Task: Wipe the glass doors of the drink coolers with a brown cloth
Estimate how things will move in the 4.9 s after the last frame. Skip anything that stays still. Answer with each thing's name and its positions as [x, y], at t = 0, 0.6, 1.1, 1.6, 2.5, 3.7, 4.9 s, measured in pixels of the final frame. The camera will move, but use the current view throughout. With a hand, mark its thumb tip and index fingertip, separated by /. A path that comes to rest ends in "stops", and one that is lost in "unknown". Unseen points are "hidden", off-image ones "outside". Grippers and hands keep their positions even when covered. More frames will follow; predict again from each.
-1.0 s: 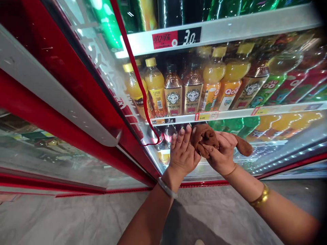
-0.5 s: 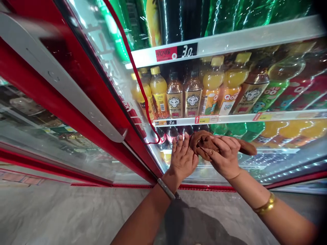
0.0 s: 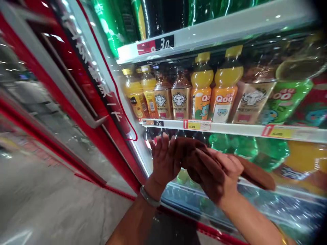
brown cloth: [204, 160] [207, 188] [200, 185] [212, 199] hidden [308, 220] outside
left hand: [178, 161]/[172, 144] [178, 188]/[177, 175] [161, 180]/[157, 168] [171, 179]/[168, 164] [189, 185]/[185, 170] [260, 203]/[274, 196] [311, 222]/outside
right hand: [192, 166]/[188, 157] [188, 196]/[185, 188] [174, 196]/[169, 190] [187, 204]/[186, 202] unknown

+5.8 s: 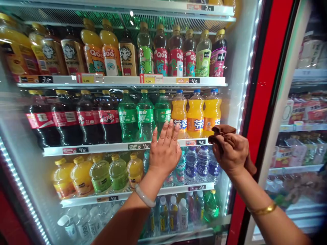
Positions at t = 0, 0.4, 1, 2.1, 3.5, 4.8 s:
brown cloth: [227, 138] [249, 116] [260, 128] [255, 141] [204, 185] [137, 180]
left hand: [176, 144]/[179, 125] [176, 144]/[179, 124] [177, 143]/[180, 125] [245, 177]/[240, 155] [170, 190]/[165, 171] [125, 207]/[118, 185]
right hand: [216, 136]/[219, 130] [230, 122]/[235, 113] [245, 132]/[259, 121] [240, 149]/[246, 143] [197, 186]/[198, 183] [130, 196]/[128, 195]

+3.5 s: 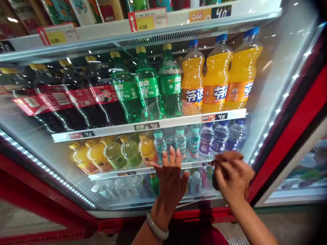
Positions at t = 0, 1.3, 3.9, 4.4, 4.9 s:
brown cloth: [225, 163] [148, 162] outside outside [71, 212]
left hand: [185, 170]/[179, 152] [140, 186]/[129, 167] outside outside [82, 215]/[63, 199]
right hand: [216, 164]/[217, 162] [142, 176]/[140, 176] outside outside [69, 212]/[65, 216]

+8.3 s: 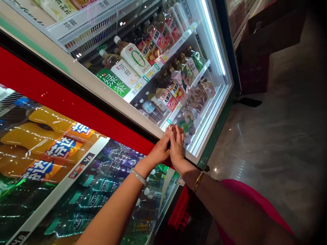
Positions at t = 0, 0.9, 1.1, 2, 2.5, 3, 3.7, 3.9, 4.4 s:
brown cloth: [171, 136] [173, 129] [173, 127] [161, 119] [159, 119] [151, 107] [153, 114] [153, 107] [168, 107]
left hand: [171, 145]/[173, 127] [172, 135]/[166, 118] [165, 127]/[158, 110] [163, 128]/[156, 109] [162, 128]/[151, 109] [159, 122]/[138, 107] [156, 122]/[137, 111] [159, 125]/[142, 114] [167, 120]/[150, 111]

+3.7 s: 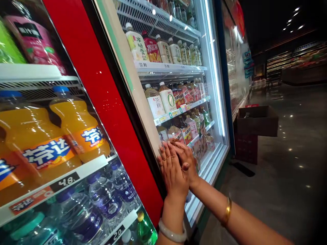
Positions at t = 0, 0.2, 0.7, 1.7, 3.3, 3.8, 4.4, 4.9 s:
brown cloth: [180, 151] [179, 144] [190, 148] [191, 149] hidden [191, 135] [172, 108] [142, 27]
left hand: [188, 163]/[169, 143] [188, 167]/[171, 147] [191, 163]/[176, 147] [195, 161]/[181, 146] [199, 157]/[187, 144] unknown
right hand: [176, 152]/[173, 141] [181, 150]/[178, 141] [188, 153]/[186, 145] [193, 152]/[191, 146] unknown

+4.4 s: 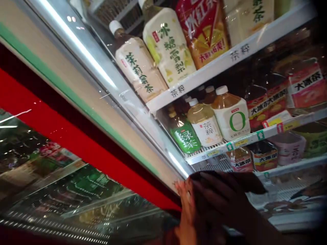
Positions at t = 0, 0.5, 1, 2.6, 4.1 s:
brown cloth: [222, 187] [146, 109] hidden hidden hidden
left hand: [216, 213]/[191, 195] [90, 176]/[39, 114] unknown
right hand: [206, 206]/[195, 201] [109, 150]/[99, 151] unknown

